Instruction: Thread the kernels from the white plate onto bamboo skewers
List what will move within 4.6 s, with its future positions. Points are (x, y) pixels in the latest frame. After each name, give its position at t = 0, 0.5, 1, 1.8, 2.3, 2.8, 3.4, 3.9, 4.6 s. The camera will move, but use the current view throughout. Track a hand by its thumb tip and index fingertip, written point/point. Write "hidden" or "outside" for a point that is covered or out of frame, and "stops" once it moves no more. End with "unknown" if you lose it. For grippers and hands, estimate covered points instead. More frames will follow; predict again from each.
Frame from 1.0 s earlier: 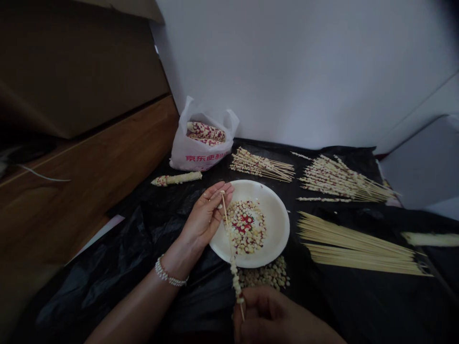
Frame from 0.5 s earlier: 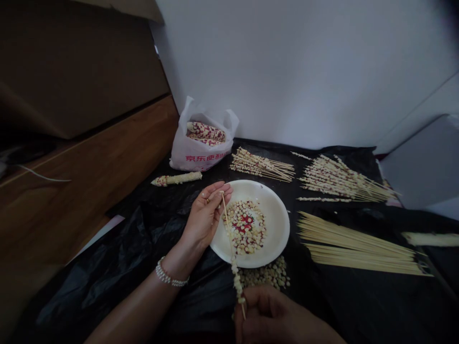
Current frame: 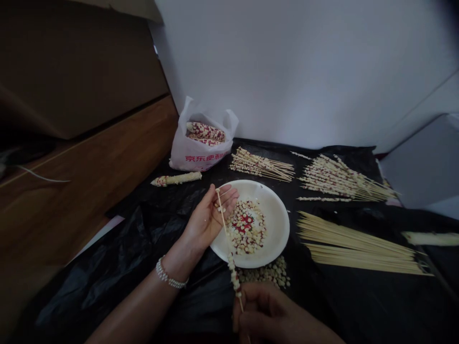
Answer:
bamboo skewer threaded with kernels: (231, 258) (233, 256) (249, 237) (245, 256) (236, 260) (232, 260) (232, 260) (233, 263) (237, 257)
left hand: (215, 187)/(229, 187) (221, 193)/(226, 193) (250, 213)/(260, 217) (236, 209)/(238, 195) (229, 199)/(233, 190) (221, 194)/(226, 186) (221, 195)/(225, 187) (224, 193)/(227, 188) (224, 194)/(227, 184)
right hand: (237, 329)/(233, 329) (237, 300)/(233, 311) (249, 273)/(243, 281) (242, 297)/(239, 307) (237, 320)/(234, 325) (235, 328)/(231, 332) (234, 325)/(233, 334) (238, 326)/(233, 337) (241, 302)/(233, 314)

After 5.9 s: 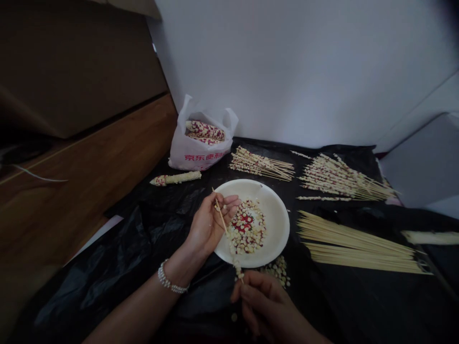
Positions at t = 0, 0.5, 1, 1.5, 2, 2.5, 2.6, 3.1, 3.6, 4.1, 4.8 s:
bamboo skewer threaded with kernels: (233, 251) (250, 237) (253, 235) (245, 252) (240, 257) (233, 263) (232, 263) (232, 263) (233, 264) (230, 260) (247, 239)
left hand: (219, 195)/(221, 202) (248, 212)/(262, 220) (252, 215)/(265, 231) (238, 206)/(243, 198) (230, 196)/(240, 194) (220, 192)/(223, 187) (219, 192)/(221, 186) (218, 192)/(219, 185) (222, 193)/(222, 188) (215, 187)/(222, 187) (243, 206)/(254, 212)
right hand: (241, 286)/(233, 302) (252, 266)/(241, 277) (255, 262)/(244, 274) (245, 283)/(239, 296) (241, 301)/(234, 318) (234, 323)/(231, 340) (232, 322)/(229, 339) (232, 320)/(229, 340) (235, 315)/(228, 336) (235, 306)/(228, 325) (250, 274)/(242, 288)

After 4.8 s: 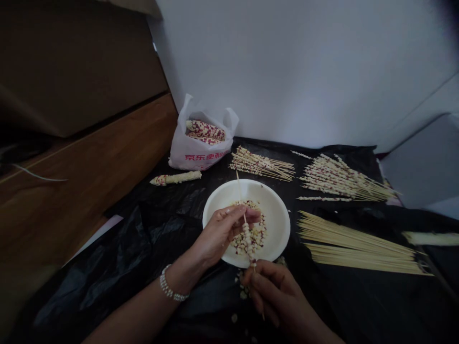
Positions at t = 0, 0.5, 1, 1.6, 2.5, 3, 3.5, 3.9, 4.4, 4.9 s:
bamboo skewer threaded with kernels: (248, 239) (268, 222) (277, 223) (279, 221) (259, 239) (268, 227) (246, 261) (239, 265) stops
handful of corn kernels: hidden hidden hidden hidden (225, 222) (227, 221) (227, 213) stops
left hand: (244, 206)/(255, 212) (251, 216)/(265, 213) (272, 250)/(269, 258) (268, 252)/(263, 261) (235, 204)/(235, 205) (237, 207)/(240, 196) (237, 199)/(242, 189) (233, 194)/(239, 187) (236, 197)/(240, 186) (233, 196)/(235, 184)
right hand: (250, 274)/(242, 288) (266, 254)/(258, 263) (274, 246)/(272, 267) (275, 242)/(268, 252) (258, 266)/(254, 284) (259, 258)/(251, 270) (239, 315)/(236, 328) (233, 328)/(230, 340) (233, 332)/(230, 343) (235, 327)/(229, 337)

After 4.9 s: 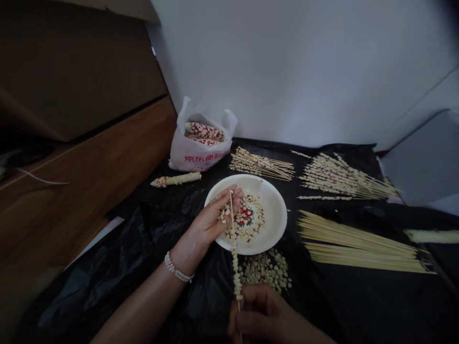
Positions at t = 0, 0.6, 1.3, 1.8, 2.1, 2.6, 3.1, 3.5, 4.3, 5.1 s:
bamboo skewer threaded with kernels: (236, 266) (237, 265) (238, 263) (236, 264) (241, 258) (254, 239) (251, 247) (250, 249) (238, 265) (233, 265)
handful of corn kernels: (225, 213) (225, 214) (223, 210) (223, 210) (227, 213) (242, 230) (231, 219) (231, 216) (226, 214) (220, 208)
left hand: (232, 196)/(234, 185) (232, 196)/(233, 187) (225, 190)/(233, 186) (227, 191)/(229, 189) (234, 196)/(237, 193) (253, 211)/(261, 210) (235, 208)/(237, 197) (240, 219)/(242, 199) (233, 198)/(235, 188) (222, 191)/(226, 185)
right hand: (234, 325)/(229, 336) (233, 325)/(228, 336) (238, 297)/(232, 310) (236, 292)/(233, 305) (242, 283)/(236, 294) (255, 262)/(247, 270) (249, 271)/(242, 281) (249, 275)/(243, 285) (236, 305)/(231, 320) (234, 313)/(229, 333)

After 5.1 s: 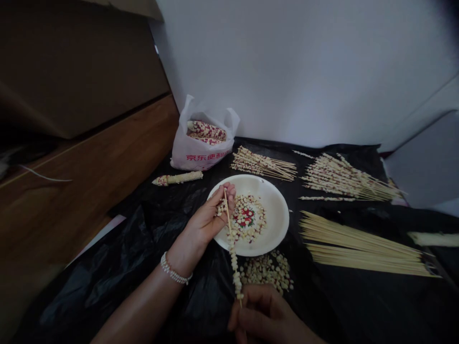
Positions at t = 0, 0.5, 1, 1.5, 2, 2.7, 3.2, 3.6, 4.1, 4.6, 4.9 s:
bamboo skewer threaded with kernels: (235, 266) (235, 265) (235, 265) (236, 265) (236, 264) (250, 253) (260, 242) (253, 255) (240, 268) stops
handful of corn kernels: (222, 207) (222, 207) (222, 207) (223, 208) (220, 207) (236, 220) (238, 221) (233, 219) (226, 214) (224, 211) (224, 211)
left hand: (224, 191)/(227, 184) (223, 191)/(227, 184) (224, 191)/(227, 184) (226, 193)/(227, 183) (224, 190)/(227, 184) (244, 201)/(247, 197) (247, 210)/(252, 201) (244, 207)/(246, 198) (235, 203)/(235, 187) (232, 196)/(232, 185) (232, 197)/(231, 188)
right hand: (236, 314)/(230, 334) (235, 314)/(229, 333) (236, 315)/(230, 333) (236, 312)/(231, 330) (238, 302)/(231, 319) (251, 277)/(244, 288) (260, 267)/(252, 274) (253, 277)/(246, 290) (238, 321)/(232, 338) (234, 329)/outside (236, 327)/outside

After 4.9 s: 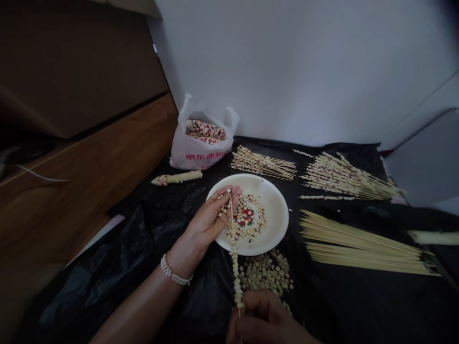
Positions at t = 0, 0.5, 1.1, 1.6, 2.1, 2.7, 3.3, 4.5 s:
right hand: (235, 326)/outside (234, 326)/outside (235, 324)/outside (234, 324)/(228, 341) (235, 315)/(232, 332) (231, 315)/(227, 336) (234, 313)/(229, 332) (239, 296)/(232, 317)

